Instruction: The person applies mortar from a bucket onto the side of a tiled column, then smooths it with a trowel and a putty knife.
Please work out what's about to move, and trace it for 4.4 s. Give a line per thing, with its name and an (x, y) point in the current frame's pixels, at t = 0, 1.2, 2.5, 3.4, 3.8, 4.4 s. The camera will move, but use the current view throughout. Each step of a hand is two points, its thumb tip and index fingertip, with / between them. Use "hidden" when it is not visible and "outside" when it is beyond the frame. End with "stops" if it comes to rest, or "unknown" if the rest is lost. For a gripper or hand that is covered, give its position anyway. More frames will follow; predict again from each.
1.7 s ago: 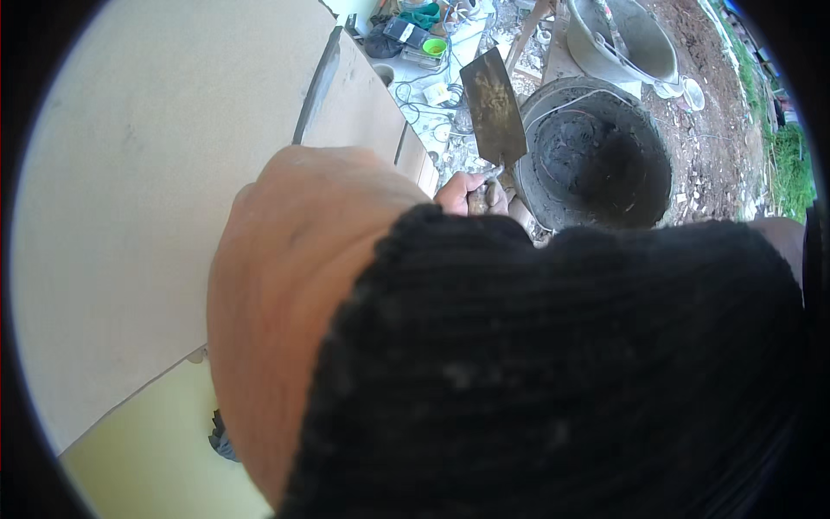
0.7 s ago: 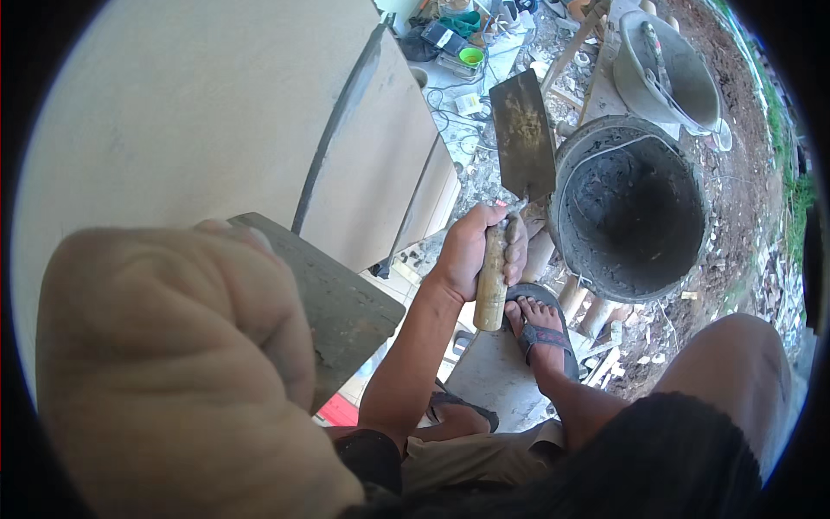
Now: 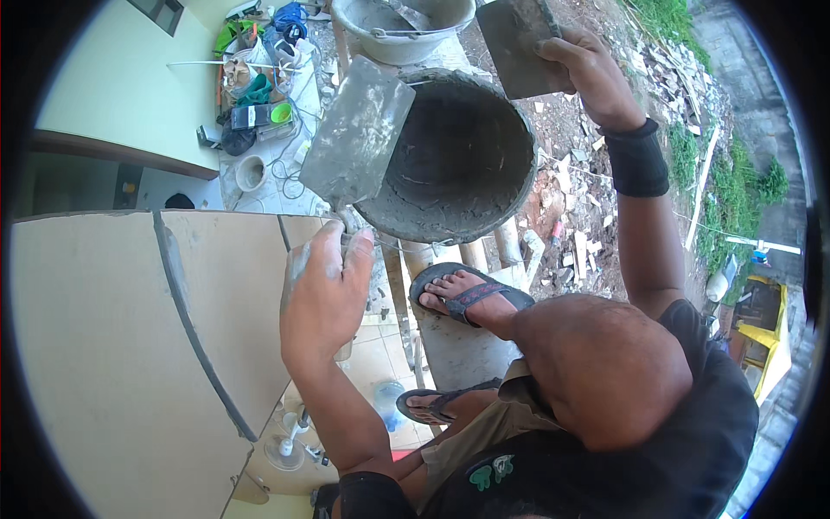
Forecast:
wooden-handled trowel: (353, 162) (449, 153) (346, 155) (150, 296) (154, 165) (222, 48)
flat rectangular putty knife: (521, 47) (536, 96) (598, 25) hidden hidden hidden
left hand: (362, 235)/(341, 232) (465, 189)/(451, 193) (391, 249)/(401, 254) (254, 357)/(264, 318) (276, 247)/(291, 244) (344, 189)/(328, 163)
right hand: (535, 45)/(518, 46) (537, 113)/(533, 107) (613, 50)/(586, 23) unknown

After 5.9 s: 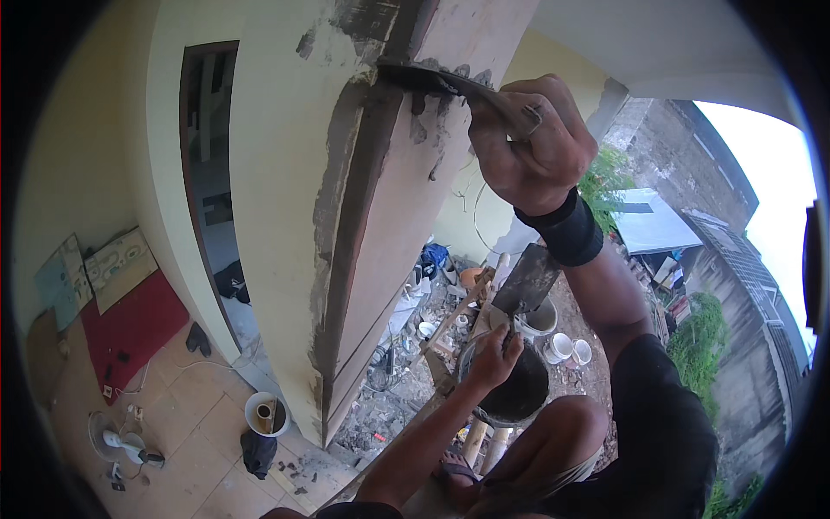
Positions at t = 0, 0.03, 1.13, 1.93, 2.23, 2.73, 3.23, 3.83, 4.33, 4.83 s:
wooden-handled trowel: (525, 287) (525, 286) (528, 292) (523, 293) (521, 296) (524, 295) (526, 296) (524, 293) (519, 300) (481, 278)
flat rectangular putty knife: (460, 88) (463, 89) (447, 88) (497, 117) (475, 93) (488, 106) (490, 115) (573, 136) (556, 283) (567, 254)
left hand: (520, 335)/(506, 329) (521, 337)/(506, 328) (522, 340)/(504, 330) (520, 338)/(504, 330) (518, 339)/(503, 333) (521, 339)/(505, 330) (523, 338)/(507, 329) (518, 334)/(509, 334) (496, 333)/(500, 352) (476, 323)/(482, 341)
right hand: (483, 120)/(488, 101) (485, 122)/(491, 105) (466, 102)/(466, 89) (477, 125)/(493, 103) (499, 102)/(498, 94) (502, 106)/(507, 107) (489, 105)/(491, 102) (576, 139)/(581, 133) (556, 286)/(559, 272) (572, 263)/(575, 260)

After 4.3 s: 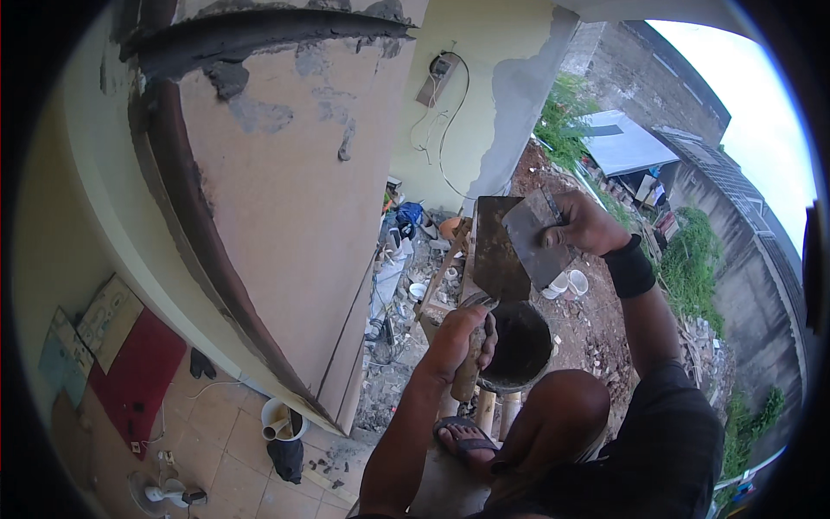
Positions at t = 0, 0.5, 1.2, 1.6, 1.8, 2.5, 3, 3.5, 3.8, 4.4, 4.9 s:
wooden-handled trowel: (498, 266) (450, 249) (448, 257) (458, 267) (463, 265) (469, 262) (470, 260) (474, 253) (473, 253) (471, 260) (473, 261)
flat rectangular putty knife: (538, 239) (545, 204) (491, 63) (447, 40) (429, 32) (417, 36) (416, 37) (397, 35) (506, 48) (547, 168) (427, 13)
left hand: (480, 308)/(488, 328) (454, 302)/(465, 320) (458, 310)/(456, 326) (467, 315)/(464, 331) (471, 316)/(468, 325) (475, 312)/(472, 325) (477, 308)/(474, 322) (481, 305)/(479, 320) (482, 304)/(486, 324) (458, 310)/(469, 331) (467, 298)/(474, 317)
right hand: (538, 244)/(539, 225) (553, 215)/(555, 209) (505, 76)/(512, 66) (446, 25)/(456, 24) (438, 29)/(454, 31) (434, 39)/(438, 36) (425, 43)/(437, 40) (415, 48)/(422, 36) (509, 68)/(531, 59) (553, 161)/(547, 164) (430, 25)/(443, 24)

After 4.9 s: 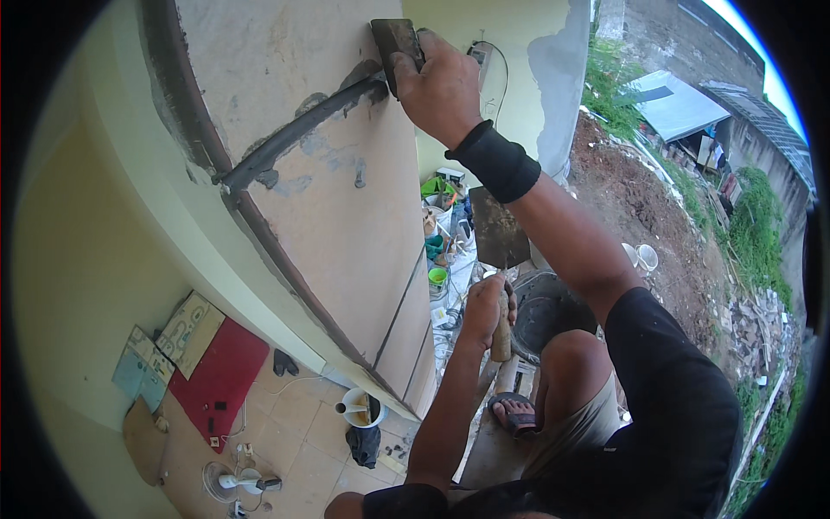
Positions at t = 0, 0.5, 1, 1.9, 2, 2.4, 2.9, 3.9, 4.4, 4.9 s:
wooden-handled trowel: (502, 241) (495, 236) (477, 223) (512, 240) (509, 241) (504, 244) (515, 250) (515, 255) (525, 257) (530, 260)
flat rectangular putty knife: (397, 52) (430, 105) (529, 226) (437, 71) (418, 73) (393, 75) (396, 59) (404, 69) (414, 64) (396, 63)
left hand: (500, 275)/(508, 291) (495, 265)/(506, 281) (462, 266)/(476, 288) (497, 277)/(507, 295) (497, 280)/(506, 298) (491, 280)/(501, 297) (502, 284)/(512, 302) (502, 288)/(512, 305) (513, 290)/(520, 305) (518, 290)/(525, 306)
right hand: (403, 61)/(413, 56) (450, 125)/(455, 108) (539, 241)/(535, 221) (456, 77)/(439, 64) (442, 76)/(422, 64) (420, 77)/(400, 70) (410, 47)/(401, 48) (430, 65)/(409, 55) (433, 64)/(411, 59) (422, 50)/(403, 50)

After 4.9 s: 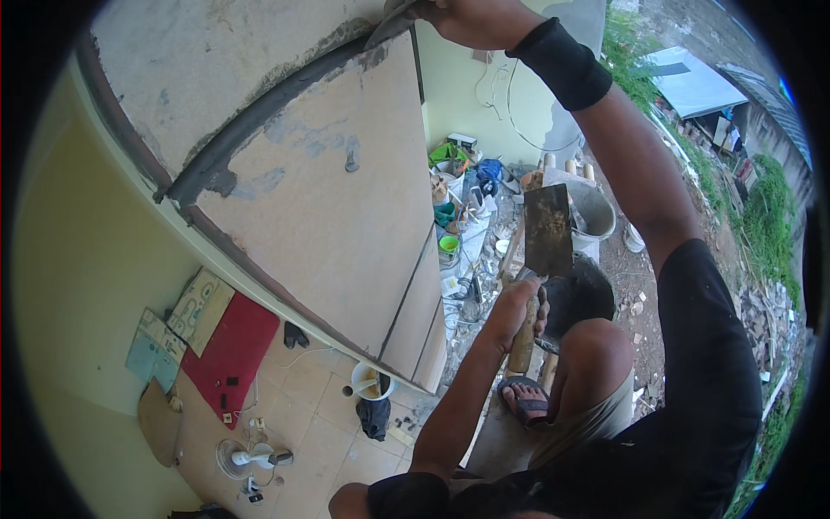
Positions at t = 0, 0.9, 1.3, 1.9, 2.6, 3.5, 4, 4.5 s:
flat rectangular putty knife: (393, 23) (371, 35) (330, 74) (308, 85) (289, 99) (253, 136) (310, 155) (447, 73)
left hand: (534, 278)/(541, 296) (546, 280)/(551, 299) (550, 281)/(555, 299) (551, 279)/(555, 298) (551, 274)/(557, 292) (553, 273)/(558, 291) (553, 269)/(560, 288) (549, 279)/(554, 293)
right hand: (424, 7)/(401, 7) (415, 18)/(379, 17) (380, 62)/(340, 51) (358, 71)/(310, 66) (343, 79)/(282, 84) (317, 99)/(244, 111) (372, 135)/(293, 160) (449, 71)/(460, 68)

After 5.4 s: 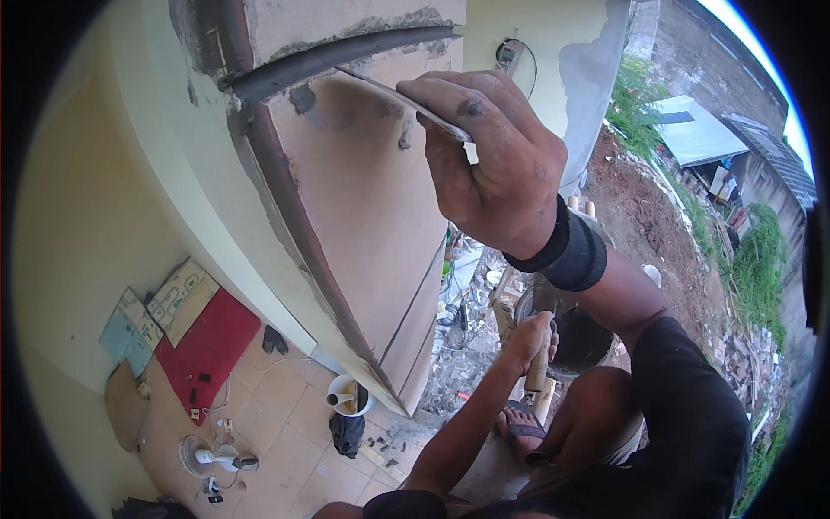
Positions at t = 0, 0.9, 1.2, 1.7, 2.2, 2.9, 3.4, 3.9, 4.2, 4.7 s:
wooden-handled trowel: (541, 340) (534, 285) (525, 269) (552, 230) (581, 225) (597, 236) (596, 232) (601, 234) (593, 238) (580, 238)
flat rectangular putty knife: (405, 101) (556, 210) (549, 249) (567, 95) (110, 158) (107, 109) (626, 47) (641, 199) (645, 209) (605, 163)
left hand: (549, 310)/(552, 326) (527, 311)/(533, 328) (508, 293)/(517, 314) (550, 257)/(557, 277) (584, 251)/(591, 273) (599, 260)/(603, 282) (596, 258)/(600, 279) (580, 265)/(587, 288) (576, 268)/(579, 290) (569, 263)/(574, 280)
right hand: (437, 128)/(417, 87) (559, 220)/(550, 201) (553, 272)/(547, 254) (605, 118)/(614, 91) (107, 105)/(106, 71) (93, 75)/(106, 41) (674, 43)/(659, 14) (654, 189)/(646, 190) (654, 197)/(646, 199) (630, 180)/(625, 164)

